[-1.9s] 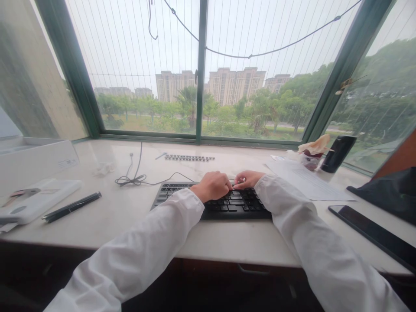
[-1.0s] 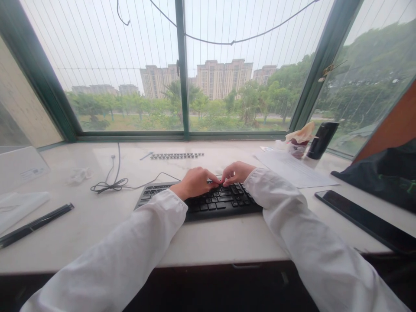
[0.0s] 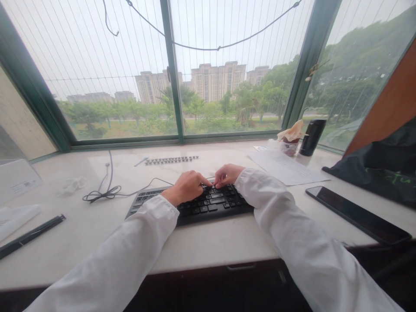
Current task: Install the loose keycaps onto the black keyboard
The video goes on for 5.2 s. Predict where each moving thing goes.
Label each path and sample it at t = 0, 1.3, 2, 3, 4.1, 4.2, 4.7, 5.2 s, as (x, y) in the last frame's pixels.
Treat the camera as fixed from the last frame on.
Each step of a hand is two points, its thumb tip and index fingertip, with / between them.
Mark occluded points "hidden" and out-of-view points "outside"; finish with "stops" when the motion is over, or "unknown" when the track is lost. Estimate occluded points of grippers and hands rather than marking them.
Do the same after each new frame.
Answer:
left hand: (197, 186)/(211, 185) (202, 188)/(211, 190) (205, 187)/(208, 190) (214, 186)/(212, 185) (213, 185)/(209, 188) stops

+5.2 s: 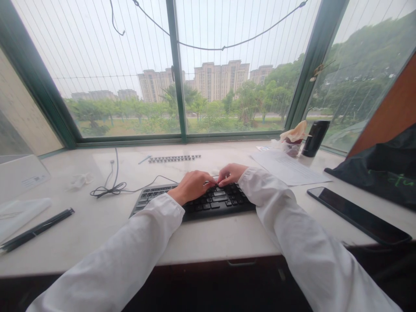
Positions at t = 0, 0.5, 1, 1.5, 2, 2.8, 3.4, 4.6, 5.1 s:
left hand: (213, 185)/(218, 185) (212, 185)/(218, 186) (204, 186)/(217, 187) (208, 188)/(214, 191) (202, 185)/(216, 183) (201, 183)/(215, 185) (202, 180)/(217, 183) (182, 173)/(187, 173) (181, 172)/(184, 172)
right hand: (219, 187)/(218, 184) (219, 189)/(219, 184) (218, 186)/(218, 183) (218, 187)/(221, 183) (218, 182)/(219, 179) (218, 185)/(225, 177) (217, 183)/(226, 174) (234, 176)/(238, 175) (225, 168)/(228, 169)

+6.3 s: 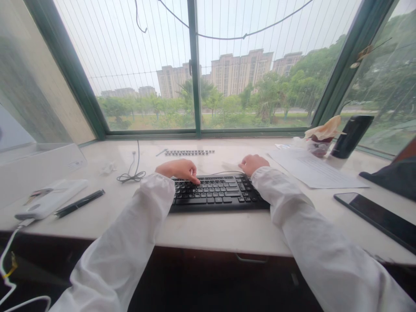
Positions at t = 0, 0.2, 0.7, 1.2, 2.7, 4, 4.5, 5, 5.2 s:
left hand: (201, 185)/(191, 179) (202, 186)/(193, 180) (196, 189)/(186, 180) (199, 197)/(191, 182) (205, 189)/(196, 174) (208, 193)/(199, 176) (214, 191)/(202, 174) (212, 193)/(202, 176) (212, 194)/(202, 177)

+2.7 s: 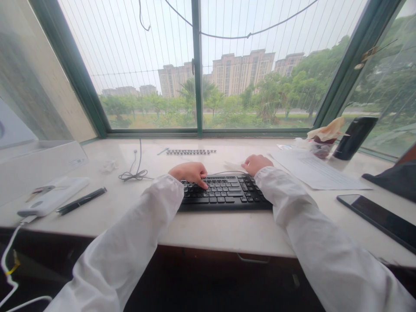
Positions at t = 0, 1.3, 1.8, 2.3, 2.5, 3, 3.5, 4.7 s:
left hand: (208, 188)/(198, 174) (211, 193)/(202, 175) (217, 191)/(205, 174) (215, 193)/(205, 175) (214, 194)/(205, 176) (215, 193)/(205, 177) (215, 194)/(206, 177) (229, 192)/(213, 180)

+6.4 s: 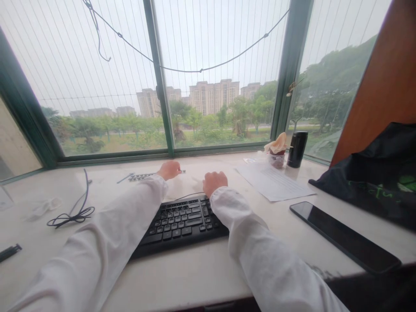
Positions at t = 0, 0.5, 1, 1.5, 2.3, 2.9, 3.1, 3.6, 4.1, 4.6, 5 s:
white cleaning wipe: (198, 184) (199, 182) (190, 187) (188, 194) (190, 190) (187, 195) (187, 196) (188, 194) (190, 193) (192, 195) (210, 183)
left hand: (183, 173)/(180, 171) (186, 181)/(184, 179) (186, 188)/(183, 187) (183, 188)/(182, 186) (186, 186)/(185, 181) (184, 183)/(185, 175) (185, 184)/(186, 176) (184, 181)/(185, 170) (185, 184)/(188, 178) (185, 183)/(187, 179) (183, 185)/(183, 184)
right hand: (203, 181)/(206, 182) (201, 175)/(203, 181) (185, 179)/(186, 184) (177, 185)/(187, 185) (186, 180)/(190, 178) (182, 180)/(183, 179) (183, 180)/(184, 180) (185, 176)/(187, 176) (186, 178)/(189, 175) (185, 180)/(188, 176) (204, 177)/(210, 173)

